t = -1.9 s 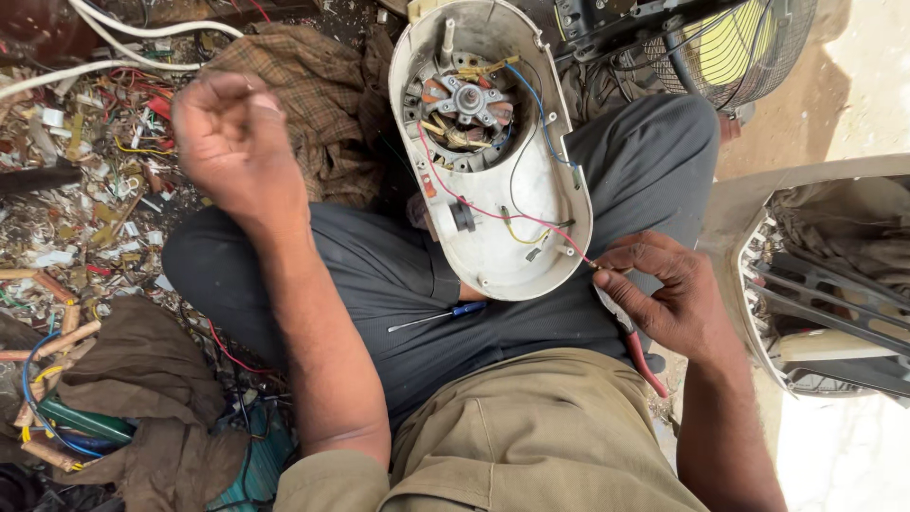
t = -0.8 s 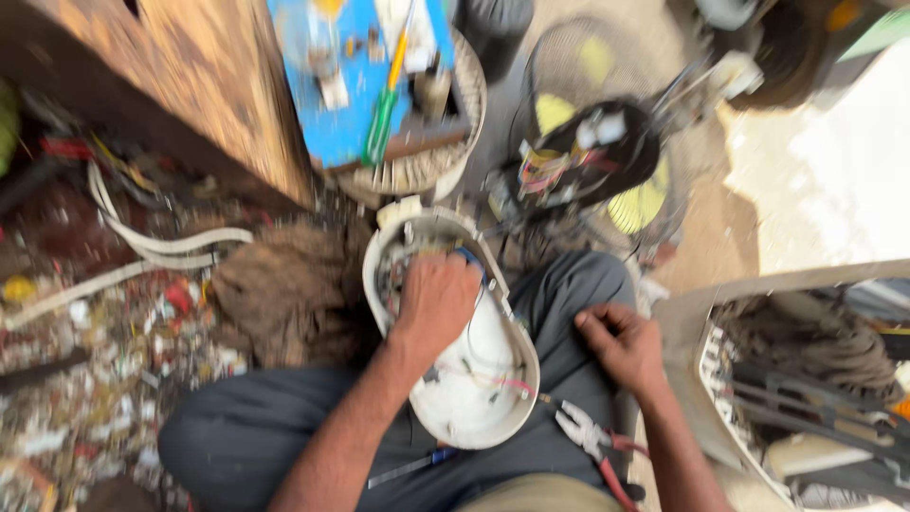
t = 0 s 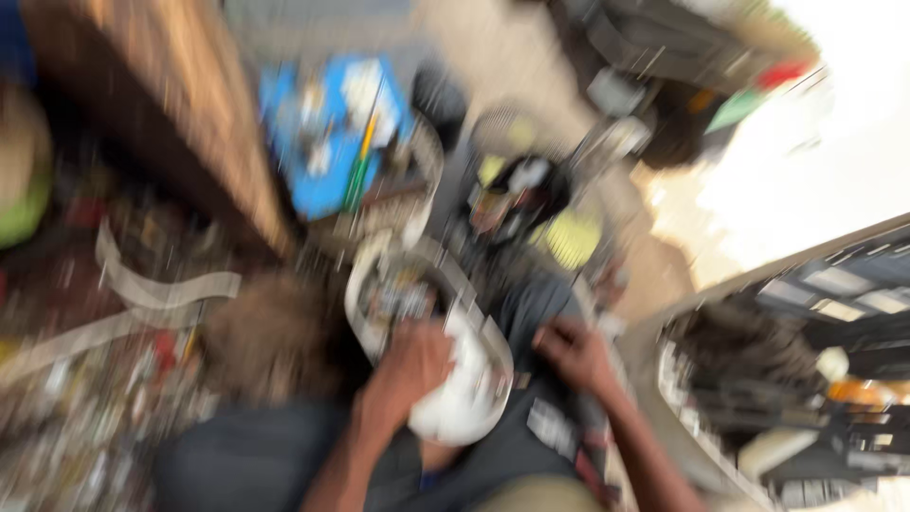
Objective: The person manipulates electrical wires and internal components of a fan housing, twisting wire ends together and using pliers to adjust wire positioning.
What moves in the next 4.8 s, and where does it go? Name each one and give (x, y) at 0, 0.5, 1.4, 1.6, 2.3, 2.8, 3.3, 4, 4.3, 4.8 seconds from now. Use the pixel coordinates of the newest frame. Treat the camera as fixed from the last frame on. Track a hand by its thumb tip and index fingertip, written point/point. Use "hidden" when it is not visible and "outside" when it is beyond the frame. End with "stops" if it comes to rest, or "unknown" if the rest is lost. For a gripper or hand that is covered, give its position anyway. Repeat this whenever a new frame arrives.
red wire: (463, 370) (463, 370) (429, 347) (446, 341) (445, 361) (426, 357) (405, 390) (383, 378) stops
yellow wire with green sleeves: hidden hidden (466, 332) (468, 328) (470, 335) (456, 329) (423, 303) (466, 327) (465, 314) (471, 324)
left hand: (461, 360)/(450, 346) (449, 320)/(453, 285) (417, 302)/(405, 287) (453, 328)/(443, 298) (456, 335)/(446, 315) (442, 327)/(435, 317) (428, 308)/(423, 298) (450, 329)/(450, 309) (438, 317)/(448, 309) (446, 326)/(457, 315)
right hand: (539, 332)/(541, 333) (469, 317)/(484, 284) (491, 317)/(489, 301) (508, 301)/(503, 294) (495, 314)/(490, 289) (488, 330)/(478, 320) (470, 400)/(466, 375) (492, 335)/(482, 331) (508, 322)/(499, 300) (496, 339)/(488, 321)

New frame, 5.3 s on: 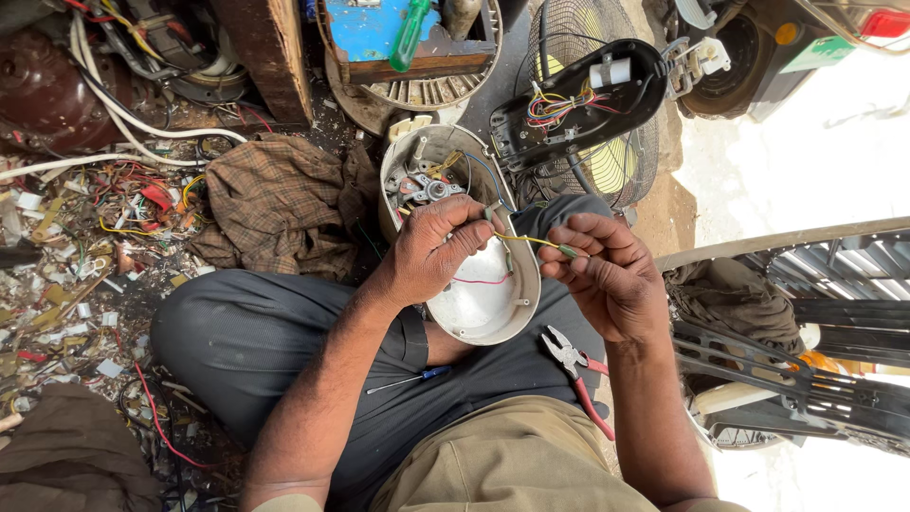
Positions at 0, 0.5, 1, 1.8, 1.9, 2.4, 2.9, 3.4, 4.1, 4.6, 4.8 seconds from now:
red wire: (476, 282) (476, 282) (476, 282) (476, 282) (476, 282) (476, 282) (476, 282) (476, 282) (476, 282) (478, 271) (477, 245)
yellow wire with green sleeves: (530, 239) (527, 250) (522, 248) (511, 249) (509, 252) (539, 259) (558, 257) (485, 278) stops
thin black wire: hidden hidden hidden hidden hidden (491, 232) (528, 210) (478, 243) stops
left hand: (492, 230)/(496, 230) (508, 247)/(510, 238) (502, 246)/(505, 227) (507, 251)/(509, 237) (509, 257)/(512, 243) (463, 197)/(458, 171) (461, 196)/(469, 159) (484, 241)/(493, 231) (473, 268)/(471, 250) (476, 284)/(470, 274) (462, 254)/(461, 244)
right hand: (584, 260)/(578, 221) (535, 271)/(530, 250) (537, 264)/(530, 254) (530, 267)/(524, 247) (528, 268)/(528, 246) (565, 240)/(561, 237) (594, 229)/(584, 218) (538, 219)/(553, 184) (516, 266)/(531, 241) (499, 301)/(497, 271) (514, 274)/(520, 262)

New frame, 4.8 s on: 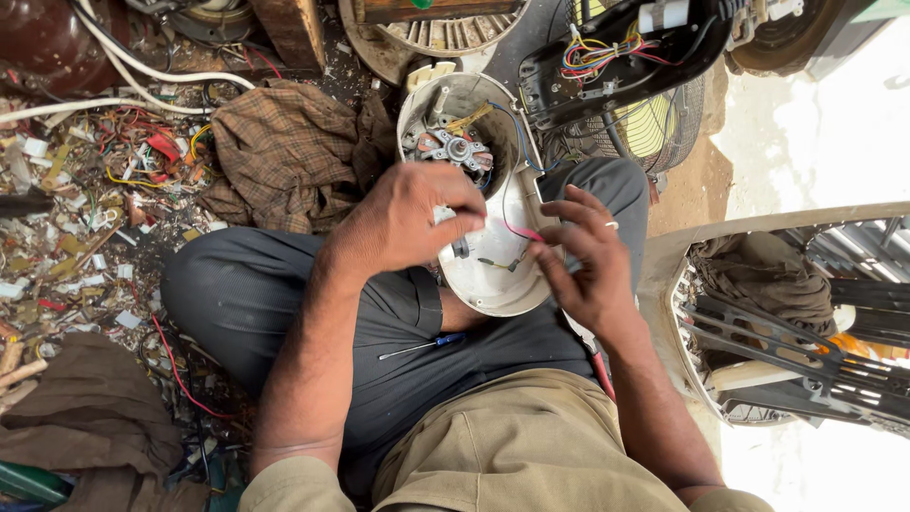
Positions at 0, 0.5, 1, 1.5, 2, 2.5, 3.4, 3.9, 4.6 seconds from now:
red wire: (509, 228) (522, 233) (521, 231) (533, 234) (526, 216) (517, 249) (498, 226) (476, 201) (497, 184)
thin black wire: (503, 208) (503, 208) (503, 208) (503, 208) (503, 208) (503, 208) (503, 208) (503, 208) (500, 233)
left hand: (479, 227)/(478, 215) (518, 233)/(523, 219) (524, 241)/(521, 227) (529, 238)/(522, 227) (512, 219)/(504, 209) (525, 245)/(524, 230) (532, 259)/(538, 235) (501, 213)/(492, 203) (500, 205)/(495, 193)
right hand: (532, 249)/(539, 236) (549, 243)/(554, 217) (563, 244)/(563, 230) (580, 237)/(556, 233) (591, 228)/(577, 234) (578, 253)/(569, 252) (548, 251)/(543, 250) (558, 245)/(562, 236) (539, 191)/(545, 171)

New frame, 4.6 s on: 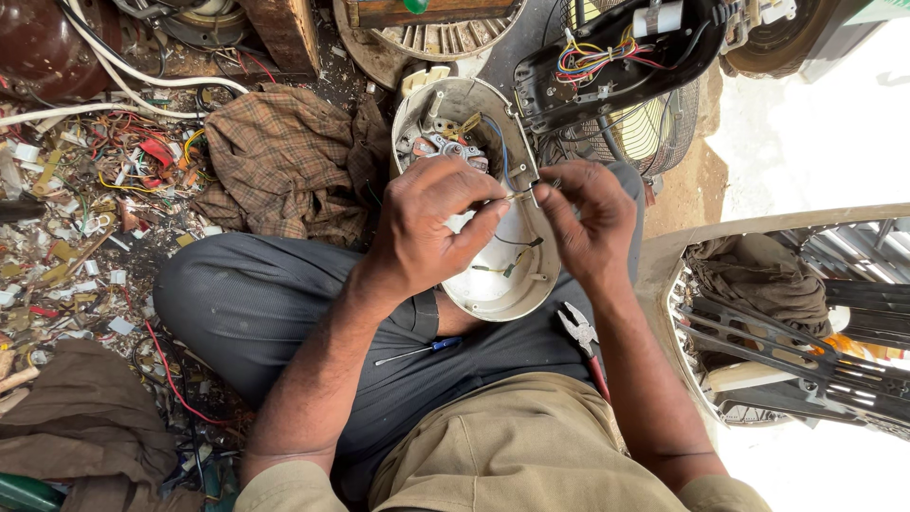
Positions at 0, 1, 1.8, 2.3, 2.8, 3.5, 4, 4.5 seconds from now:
red wire: (509, 198) hidden hidden hidden hidden hidden (512, 205) (490, 216)
thin black wire: (505, 240) (504, 243) (502, 244) (501, 246) (516, 244) (536, 241) (530, 247) hidden
left hand: (501, 208)/(496, 196) (500, 207)/(493, 195) (511, 216)/(502, 201) (503, 214)/(496, 203) (497, 216)/(501, 208) (500, 219)/(504, 201) (512, 218)/(511, 191) (510, 226)/(507, 211)
right hand: (540, 193)/(546, 173) (512, 213)/(515, 190) (514, 218)/(528, 204) (514, 221)/(522, 201) (523, 218)/(524, 203) (510, 226)/(513, 209) (514, 226)/(518, 209) (508, 229)/(528, 184)

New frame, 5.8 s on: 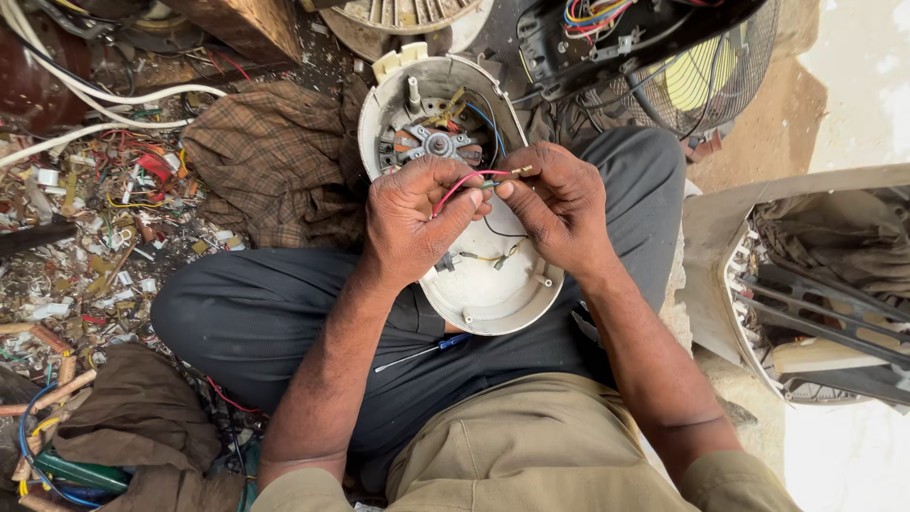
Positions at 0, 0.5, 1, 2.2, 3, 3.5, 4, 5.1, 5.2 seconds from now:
red wire: (458, 185) (452, 183) (419, 199) hidden (406, 192) (431, 210) (379, 200) hidden hidden
left hand: (472, 192)/(475, 181) (477, 195)/(477, 170) (449, 197)/(444, 184) (457, 199)/(468, 189) (460, 190)/(455, 169) (484, 202)/(478, 189) (503, 218)/(507, 198) (463, 196)/(472, 193) (461, 196)/(472, 190)
right hand: (498, 185)/(505, 179) (493, 195)/(488, 177) (496, 193)/(495, 183) (488, 202)/(488, 189) (494, 195)/(494, 189) (501, 207)/(502, 189) (512, 186)/(513, 178) (494, 205)/(497, 189) (493, 206)/(496, 190)

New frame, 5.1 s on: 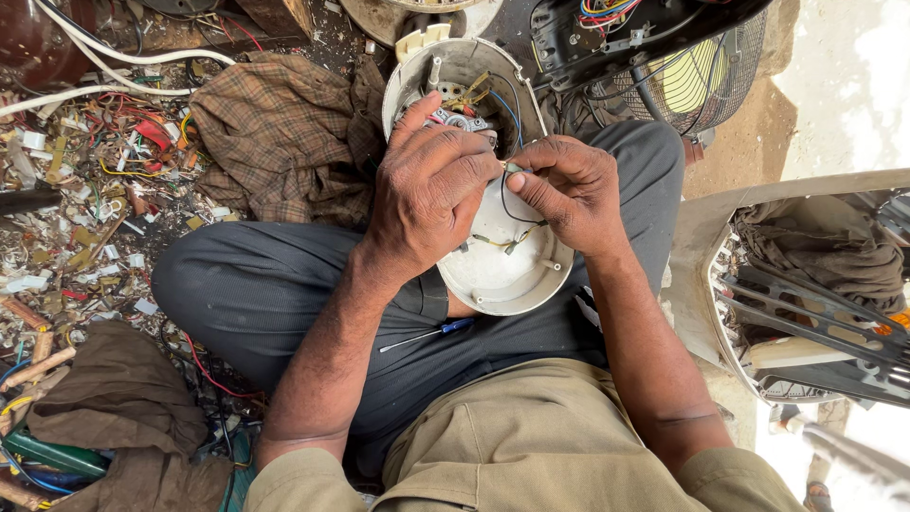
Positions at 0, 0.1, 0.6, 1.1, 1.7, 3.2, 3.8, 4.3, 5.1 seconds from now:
red wire: hidden hidden hidden hidden (408, 133) (343, 100) (395, 85) (433, 89) (442, 60)
left hand: (482, 170)/(493, 167) (480, 171)/(492, 165) (484, 167)/(493, 162) (486, 164)/(496, 158) (494, 175)/(508, 148) (487, 158)/(484, 143) (493, 155)/(483, 145) (494, 154)/(485, 141) (487, 160)/(493, 141)
right hand: (509, 183)/(512, 167) (508, 184)/(511, 169) (510, 181)/(513, 166) (509, 184)/(511, 167) (499, 186)/(508, 169) (504, 165)/(509, 151) (507, 157)/(522, 156) (504, 155)/(520, 152) (506, 152)/(515, 146)

